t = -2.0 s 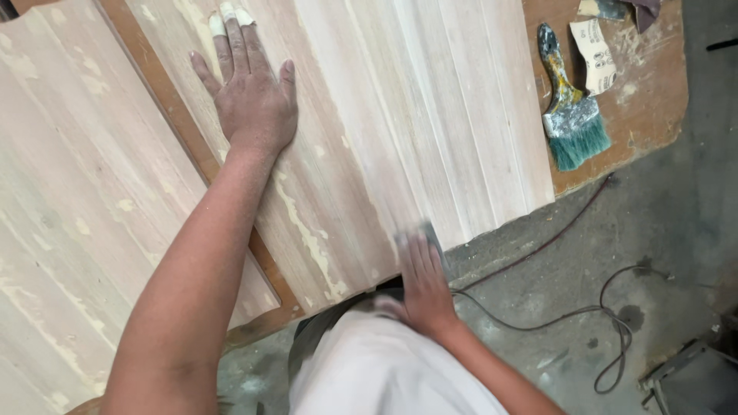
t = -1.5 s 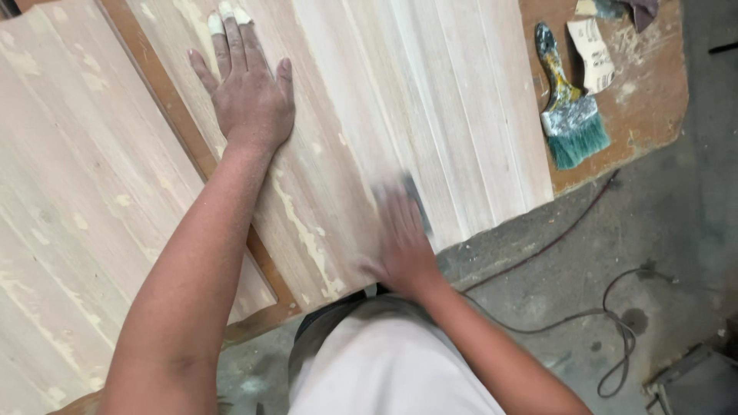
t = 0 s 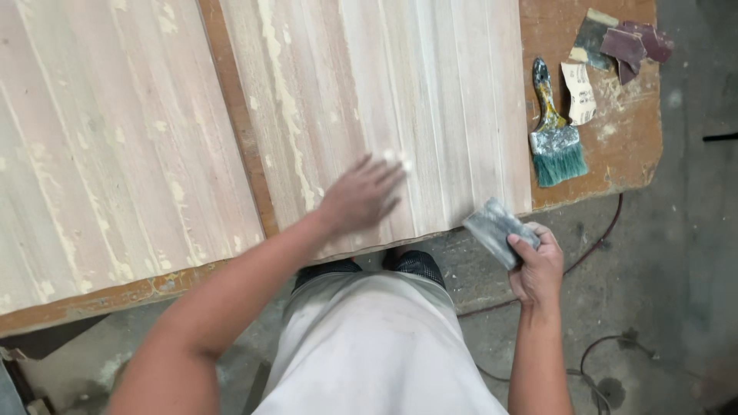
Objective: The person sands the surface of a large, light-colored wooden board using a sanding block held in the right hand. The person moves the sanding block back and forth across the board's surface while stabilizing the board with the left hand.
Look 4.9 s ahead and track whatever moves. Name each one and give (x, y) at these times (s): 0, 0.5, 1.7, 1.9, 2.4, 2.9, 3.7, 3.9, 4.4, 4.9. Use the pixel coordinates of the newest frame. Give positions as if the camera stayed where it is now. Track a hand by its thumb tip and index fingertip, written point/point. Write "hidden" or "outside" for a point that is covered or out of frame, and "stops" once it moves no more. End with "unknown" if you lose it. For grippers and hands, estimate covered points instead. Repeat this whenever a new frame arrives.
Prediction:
gray sanding block: (502, 233) (546, 215) (409, 139) (425, 230) (423, 226) (404, 92) (526, 301) (492, 290) (392, 204) (362, 200)
left hand: (404, 201)/(410, 174) (434, 304)/(435, 270) (357, 128)/(331, 99) (359, 124)/(331, 93) (359, 125)/(332, 97) (352, 123)/(328, 95) (451, 336)/(454, 279) (455, 309)/(444, 247) (418, 220)/(395, 219) (404, 220)/(372, 187)
right hand: (512, 237)/(525, 226) (546, 214)/(553, 210) (368, 169)/(402, 113) (389, 265)/(415, 206) (389, 262)/(413, 206) (370, 120)/(393, 69) (529, 312)/(529, 300) (502, 289)/(500, 280) (474, 166)/(468, 146) (434, 61)/(441, 23)

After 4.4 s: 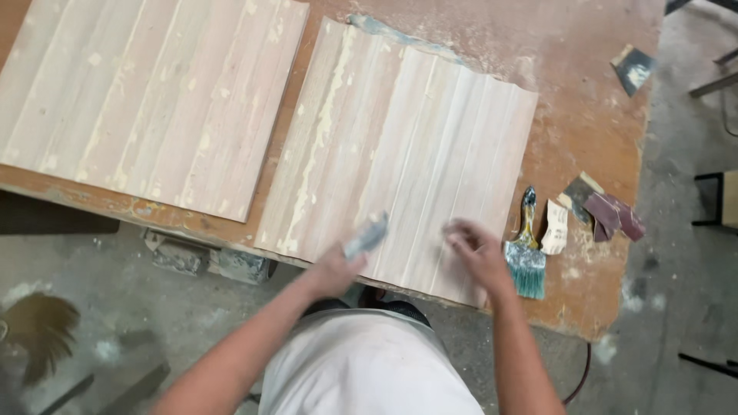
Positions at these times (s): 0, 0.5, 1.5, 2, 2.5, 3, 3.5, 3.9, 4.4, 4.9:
gray sanding block: (364, 237) (343, 228) (361, 152) (355, 177) (349, 181) (353, 194) (335, 251) (330, 253) (335, 242) (346, 229)
left hand: (379, 258)/(362, 254) (369, 261)/(357, 222) (416, 190)/(379, 149) (408, 213)/(373, 172) (396, 224)/(366, 181) (414, 229)/(372, 184) (388, 288)/(349, 238) (385, 294)/(348, 242) (393, 276)/(354, 226) (397, 266)/(358, 215)
right hand: (446, 240)/(448, 225) (449, 151)/(465, 129) stops

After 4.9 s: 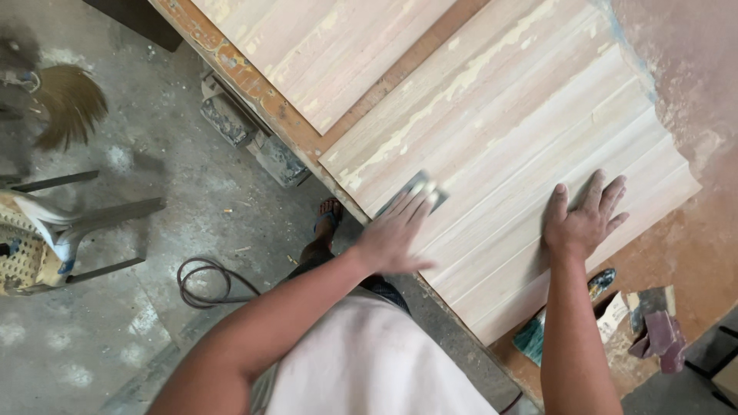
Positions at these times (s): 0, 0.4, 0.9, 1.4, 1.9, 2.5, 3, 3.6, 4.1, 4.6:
gray sanding block: (413, 201) (408, 202) (392, 204) (390, 208) (392, 207) (495, 131) (502, 115) (462, 151) (511, 117) (515, 116)
left hand: (440, 267)/(434, 195) (430, 271)/(427, 201) (412, 277)/(407, 204) (407, 294)/(399, 220) (411, 286)/(400, 217) (524, 212)/(512, 138) (519, 188)/(515, 124) (480, 219)/(468, 158) (536, 197)/(523, 123) (535, 193)/(523, 121)

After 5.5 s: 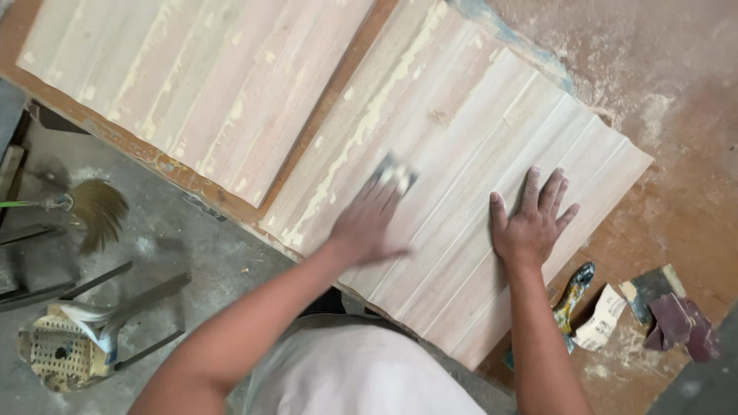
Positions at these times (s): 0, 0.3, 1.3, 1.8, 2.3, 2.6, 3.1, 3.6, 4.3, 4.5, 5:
gray sanding block: (389, 184) (431, 124) (331, 261) (372, 210) (339, 260) (310, 296) (310, 278) (326, 279) (329, 275) (329, 280) (343, 261)
left hand: (420, 254)/(405, 186) (467, 196)/(443, 132) (368, 325)/(350, 256) (411, 275)/(392, 197) (328, 297)/(346, 276) (293, 297)/(303, 304) (385, 182)/(413, 147) (390, 177)/(412, 140) stops
right hand: (492, 195)/(534, 169) (491, 194)/(535, 168) (490, 191)/(533, 167) (491, 192)/(534, 166) (484, 224)/(514, 207) (286, 309)/(312, 286) (290, 279)/(322, 262) (298, 287)/(334, 267) (307, 277)/(343, 260) (300, 285)/(338, 267) (313, 265)/(353, 247)

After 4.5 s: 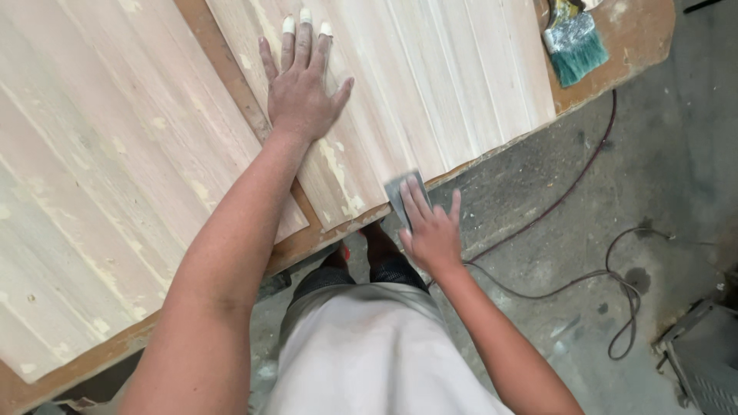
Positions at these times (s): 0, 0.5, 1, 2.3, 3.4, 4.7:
gray sanding block: (409, 201) (400, 180) (396, 204) (332, 29) outside outside
left hand: (353, 78)/(327, 34) (353, 81)/(328, 35) (351, 78)/(325, 34) (247, 32)/(202, 7) stops
right hand: (398, 231)/(403, 185) (387, 209)/(393, 162) (393, 235)/(388, 193) (295, 82)/(319, 7) (252, 9)/outside outside

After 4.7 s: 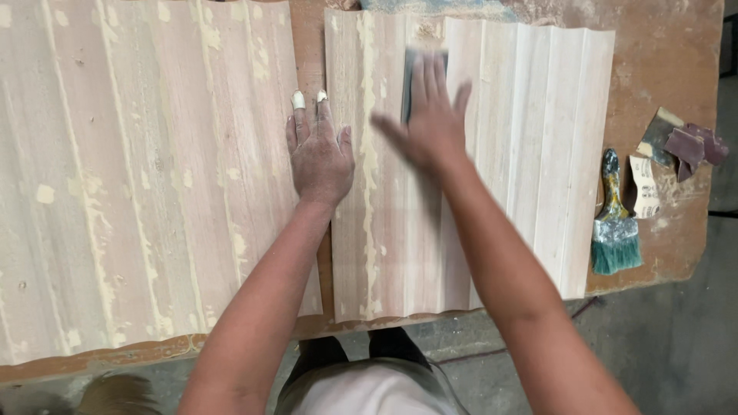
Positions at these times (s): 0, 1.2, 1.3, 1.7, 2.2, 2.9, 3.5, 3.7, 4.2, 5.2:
gray sanding block: (424, 85) (424, 93) (424, 41) (421, 38) (419, 74) (416, 73) (418, 47) (416, 49) (417, 77) (423, 69)
right hand: (366, 110)/(419, 54) (368, 121)/(419, 66) (368, 65)/(419, 12) (395, 64)/(419, 10) (403, 104)/(415, 48) (397, 105)/(414, 49) (399, 88)/(412, 24) (395, 74)/(409, 14) (400, 112)/(414, 53) (364, 93)/(416, 42)

